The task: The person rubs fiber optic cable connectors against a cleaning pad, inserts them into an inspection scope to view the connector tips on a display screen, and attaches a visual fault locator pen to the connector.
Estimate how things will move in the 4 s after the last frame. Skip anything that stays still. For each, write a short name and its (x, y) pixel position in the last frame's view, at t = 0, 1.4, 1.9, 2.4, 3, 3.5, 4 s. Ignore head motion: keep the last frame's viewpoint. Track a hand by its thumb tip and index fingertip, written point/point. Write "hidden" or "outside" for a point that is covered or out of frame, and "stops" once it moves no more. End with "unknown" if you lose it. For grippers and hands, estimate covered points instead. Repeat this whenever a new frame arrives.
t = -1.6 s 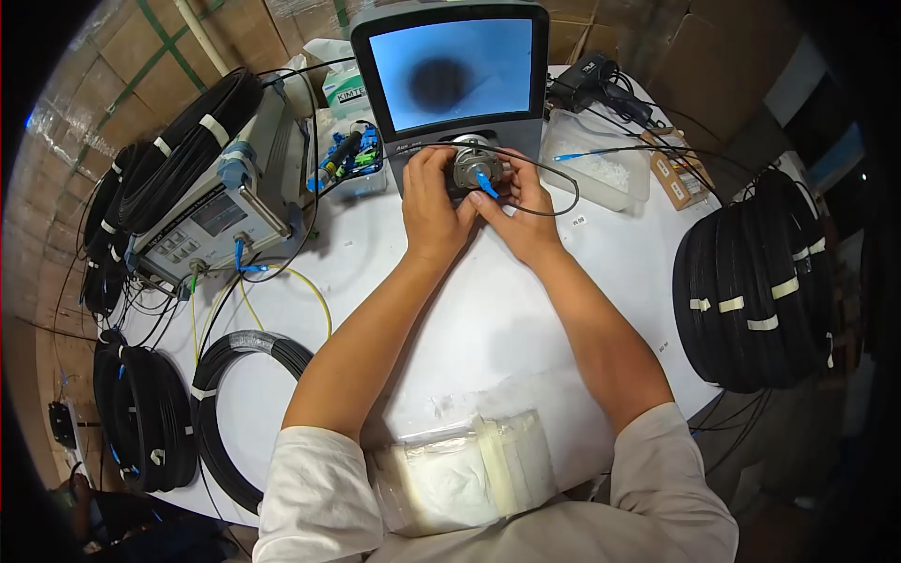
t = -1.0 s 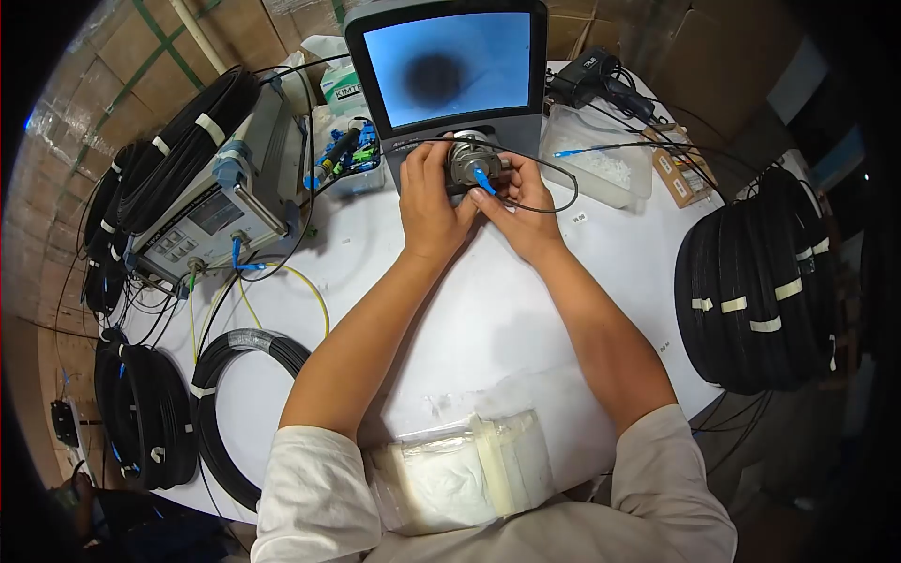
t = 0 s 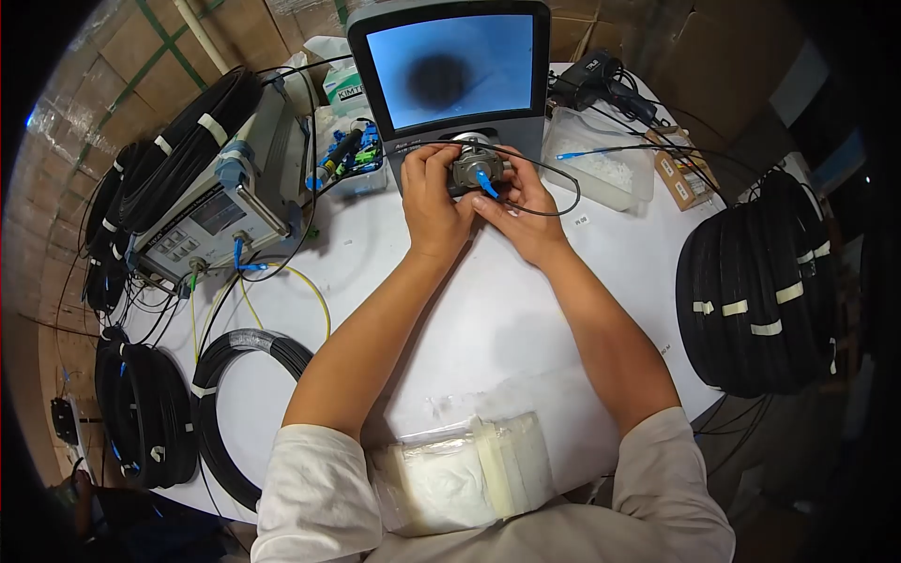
black fiber optic cable with blue connector: (486, 184) (475, 193) (457, 493) (457, 506) stops
right hand: (474, 202)/(493, 150) (477, 202)/(480, 187) (456, 503)/(457, 485) (447, 510)/(440, 500) stops

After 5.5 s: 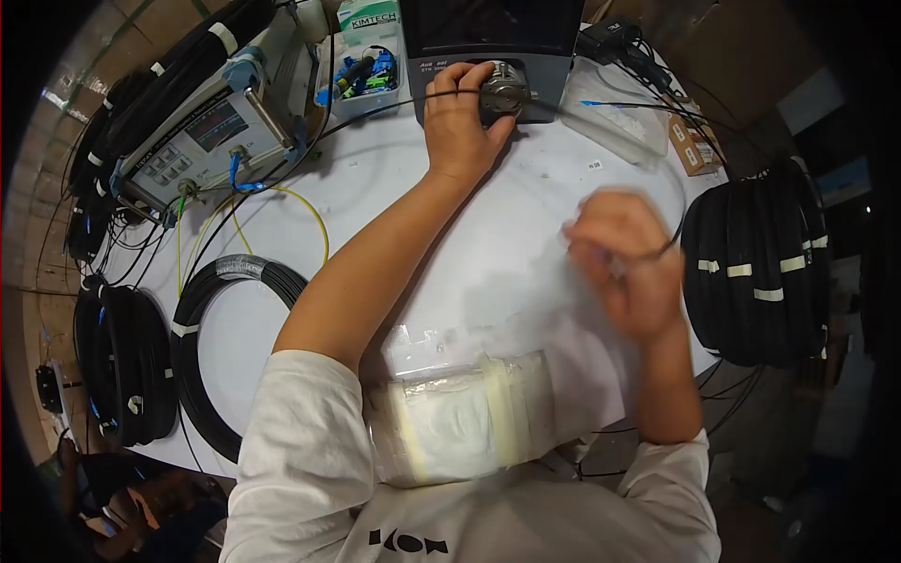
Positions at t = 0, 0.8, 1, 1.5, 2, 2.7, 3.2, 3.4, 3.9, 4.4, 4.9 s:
black fiber optic cable with blue connector: (591, 245) (518, 108) (515, 109) (511, 101) (515, 107) stops
right hand: (565, 252)/(566, 235) (510, 120)/(528, 111) (506, 120)/(526, 116) (498, 111)/(520, 107) (497, 117)/(530, 83) (495, 123)/(527, 87) (497, 122)/(527, 86) (501, 121)/(532, 86) (519, 110)/(537, 87) (531, 97)/(524, 94) (533, 98)/(526, 93)

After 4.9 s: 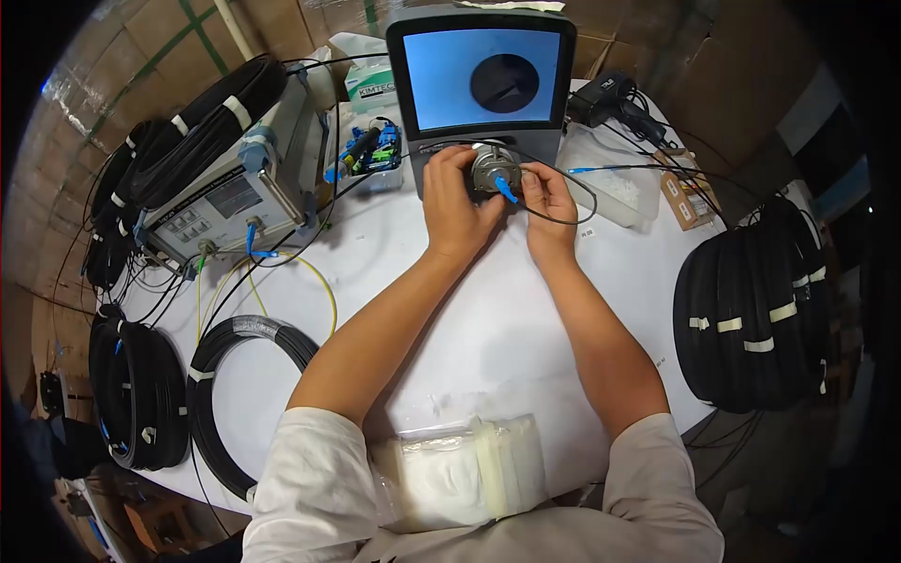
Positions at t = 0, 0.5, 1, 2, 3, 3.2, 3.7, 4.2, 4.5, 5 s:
black fiber optic cable with blue connector: (504, 189) (504, 189) (504, 189) (504, 189) (509, 196) (484, 214) (464, 478) (463, 487) stops
right hand: (524, 175)/(519, 168) (523, 172)/(517, 159) (508, 178)/(500, 154) (506, 197)/(504, 151) (492, 197)/(502, 178) (473, 227)/(483, 211) (456, 488)/(458, 472) (451, 488)/(451, 484) (453, 494)/(454, 489) (453, 499)/(454, 493)

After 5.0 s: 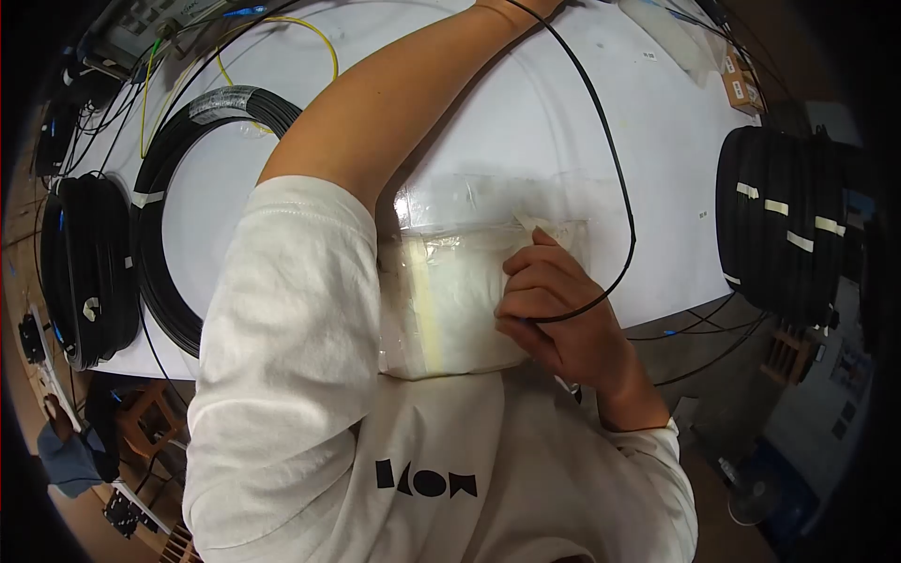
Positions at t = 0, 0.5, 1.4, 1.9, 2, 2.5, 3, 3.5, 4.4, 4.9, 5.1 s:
black fiber optic cable with blue connector: (512, 318) (513, 322) (646, 11) outside outside outside outside stops
right hand: (496, 328)/(505, 318) (495, 331)/(509, 320) (647, 11)/(646, 6) outside outside outside outside outside outside outside outside

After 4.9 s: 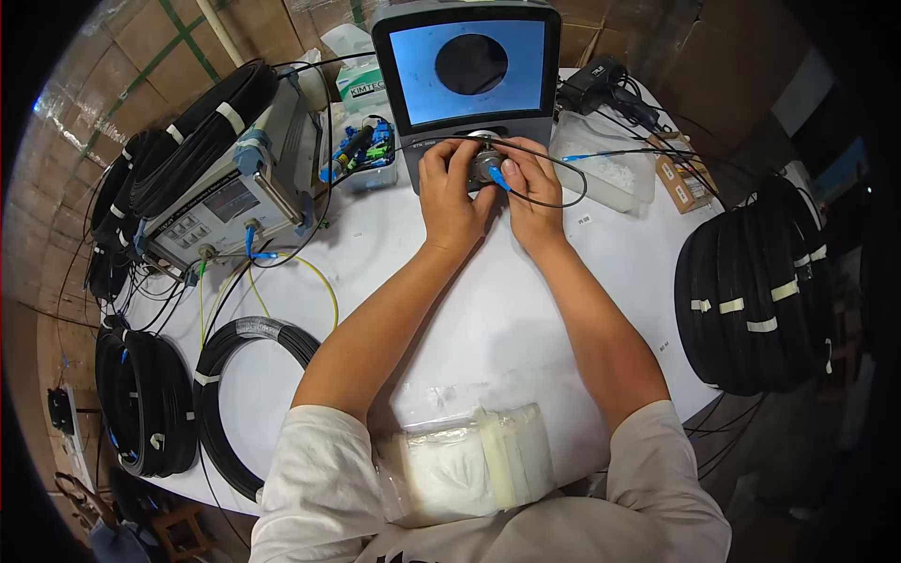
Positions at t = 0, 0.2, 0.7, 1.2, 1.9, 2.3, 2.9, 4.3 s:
black fiber optic cable with blue connector: (498, 177) (498, 177) (498, 177) (487, 203) (482, 458) (485, 455) (481, 469) (480, 447)
left hand: (486, 184)/(473, 141) (487, 182)/(470, 141) (489, 185)/(472, 142) (486, 184)/(469, 139) (489, 178)/(464, 135) (486, 185)/(456, 144) (484, 228)/(462, 195) (491, 237)/(480, 220)
right hand: (508, 160)/(500, 143) (522, 158)/(517, 144) (495, 186)/(515, 152) (485, 211)/(485, 198) (477, 466)/(480, 462) (473, 470)/(477, 466) (474, 476)/(476, 470) (471, 449)/(471, 446)

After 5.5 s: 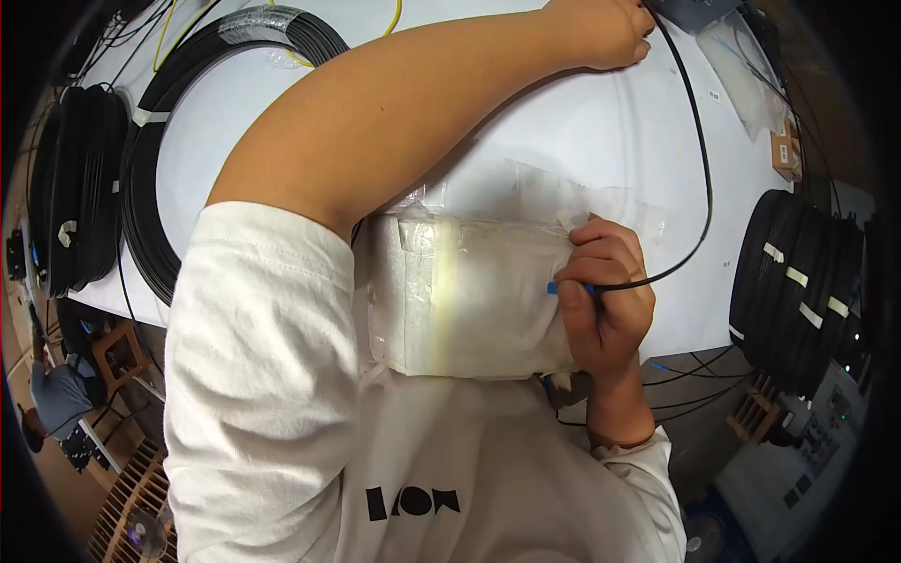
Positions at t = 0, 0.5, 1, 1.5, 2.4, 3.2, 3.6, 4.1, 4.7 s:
black fiber optic cable with blue connector: (562, 287) (558, 278) (550, 271) (546, 273) (487, 281) (717, 27) outside outside outside
left hand: (641, 44)/(638, 19) (641, 40)/(639, 19) (642, 40)/(638, 21) (643, 41)/(639, 22) (641, 41)/(637, 21) (648, 49)/(658, 15) (648, 48)/(652, 18) (647, 49)/(656, 19) outside
right hand: (555, 275)/(565, 268) (547, 275)/(562, 265) (539, 275)/(553, 265) (525, 273)/(539, 267) (476, 289)/(489, 280) (718, 31)/(731, 28) (690, 1)/(709, 10) outside/(711, 1) (696, 7)/outside

